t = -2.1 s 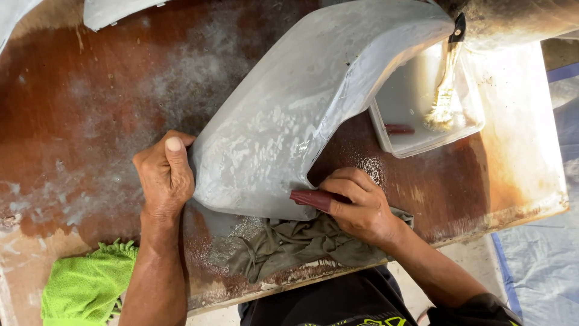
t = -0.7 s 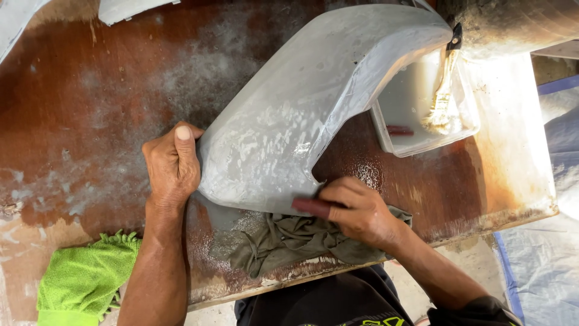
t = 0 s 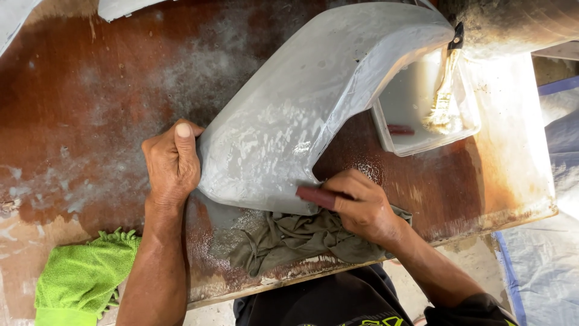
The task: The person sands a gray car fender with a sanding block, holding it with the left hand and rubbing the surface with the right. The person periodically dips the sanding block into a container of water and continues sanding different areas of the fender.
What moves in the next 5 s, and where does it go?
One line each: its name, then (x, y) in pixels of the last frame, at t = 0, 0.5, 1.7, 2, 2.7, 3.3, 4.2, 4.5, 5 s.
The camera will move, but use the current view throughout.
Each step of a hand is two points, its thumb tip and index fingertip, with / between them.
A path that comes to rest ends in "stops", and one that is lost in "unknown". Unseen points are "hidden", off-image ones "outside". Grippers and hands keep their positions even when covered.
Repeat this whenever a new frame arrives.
dark red sanding block: (318, 197) (309, 214) (309, 211) (314, 194) (309, 207) (315, 195) (310, 202) (314, 188) (312, 199)
left hand: (178, 125)/(204, 138) (195, 122)/(197, 150) (194, 121)/(193, 152) stops
right hand: (322, 193)/(309, 195) (316, 209)/(304, 216) (316, 207)/(307, 215) (322, 195)/(312, 198) (316, 204)/(311, 212) (326, 193)/(321, 201) (317, 199)/(313, 205) (325, 188)/(316, 192) (321, 197)/(312, 201)

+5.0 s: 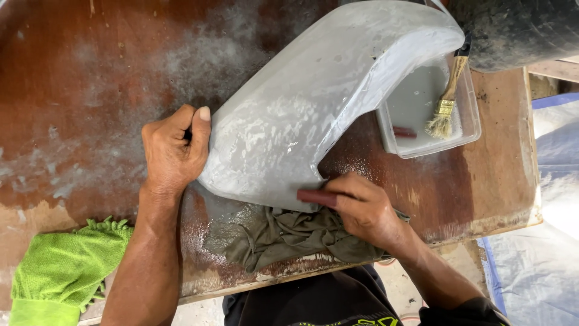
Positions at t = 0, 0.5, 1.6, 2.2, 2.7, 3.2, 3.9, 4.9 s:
dark red sanding block: (318, 197) (310, 214) (319, 196) (317, 204) (321, 186) (316, 198) (321, 191) (329, 194)
left hand: (199, 108)/(194, 142) (199, 107)/(193, 142) (198, 104)/(190, 141) (197, 105)/(192, 139) (198, 106)/(191, 141) (199, 106)/(194, 139) (199, 106)/(193, 141) (310, 221)/(320, 148)
right hand: (327, 196)/(317, 199) (319, 208)/(309, 215) (330, 195)/(319, 201) (327, 198)/(320, 206) (333, 190)/(326, 194) (329, 196)/(321, 202) (336, 193)/(328, 198) (327, 210)/(322, 199)

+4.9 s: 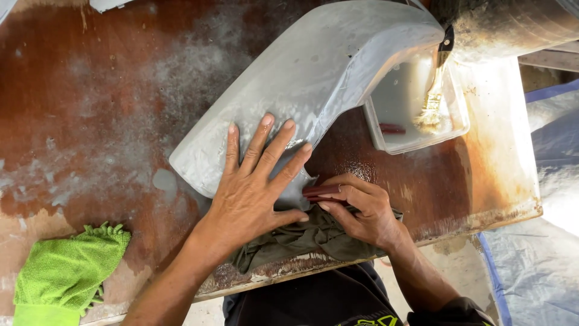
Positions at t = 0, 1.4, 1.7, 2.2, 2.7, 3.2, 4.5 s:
dark red sanding block: (322, 192) (398, 110) (395, 109) (326, 190) (315, 199) (308, 198) (331, 187)
left hand: (306, 220)/(310, 147) (299, 172)/(297, 135) (313, 196)/(296, 132) (287, 169)/(292, 133) (287, 169)/(292, 132) stops
right hand: (321, 208)/(315, 197) (394, 126)/(395, 113) (392, 120)/(391, 109) (320, 206)/(318, 194) (311, 211)/(303, 197) (309, 205)/(298, 206) (324, 203)/(319, 187)

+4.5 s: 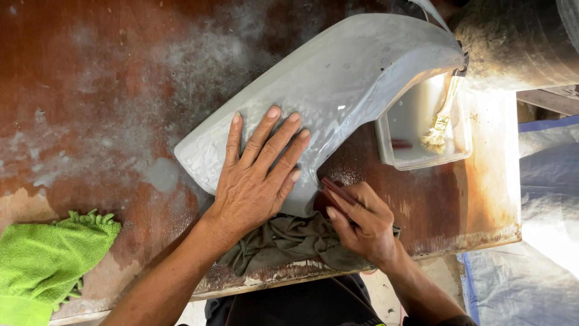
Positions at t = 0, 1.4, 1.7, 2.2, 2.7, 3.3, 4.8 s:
dark red sanding block: (338, 193) (328, 191) (328, 190) (326, 187) stops
left hand: (297, 169)/(306, 131) (307, 176)/(305, 129) (307, 175)/(305, 128) (305, 175)/(305, 129) (297, 171)/(304, 129) stops
right hand: (329, 209)/(327, 192) (319, 204)/(318, 186) (320, 203)/(317, 184) (321, 200)/(315, 185) (319, 199)/(311, 184) (320, 202)/(313, 185) (320, 194)/(315, 182)

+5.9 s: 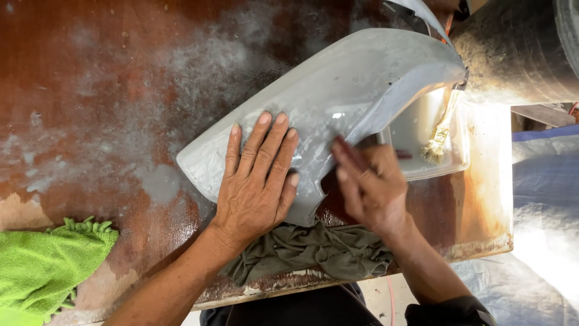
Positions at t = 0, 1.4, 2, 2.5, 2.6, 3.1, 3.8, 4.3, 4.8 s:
gray car fender: (304, 112) (306, 115) (305, 117) (306, 119) (304, 119) (315, 123) (308, 120) (303, 118) (300, 118)
dark red sanding block: (348, 155) (347, 147) (374, 117) (345, 155) (319, 188) (305, 208) (308, 206) (309, 213) (294, 212)
left hand: (296, 172)/(294, 130) (295, 176)/(292, 134) (295, 175)/(292, 134) (292, 174)/(293, 135) (287, 171)/(291, 134) (221, 125)/(211, 91) (221, 122)/(219, 111) stops
right hand: (342, 168)/(337, 152) (344, 155)/(339, 142) (364, 129)/(360, 111) (337, 159)/(325, 150) (314, 194)/(304, 182) (305, 213)/(291, 203) (308, 208)/(294, 199) (310, 219)/(296, 209) (298, 217)/(281, 208)

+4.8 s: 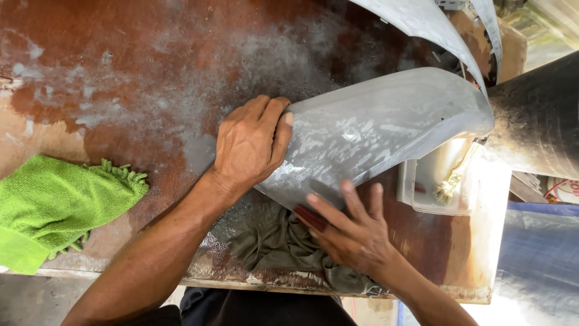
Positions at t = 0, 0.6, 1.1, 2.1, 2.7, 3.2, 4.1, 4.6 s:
dark red sanding block: (310, 218) (297, 210) (311, 217) (329, 229) (337, 234) (335, 224) (344, 219) (333, 205)
right hand: (312, 224)/(301, 210) (306, 218)/(288, 202) (317, 224)/(301, 210) (331, 235)/(323, 226) (336, 239)/(329, 230) (336, 228)/(328, 221) (342, 221)/(335, 212) (331, 211)/(326, 201)

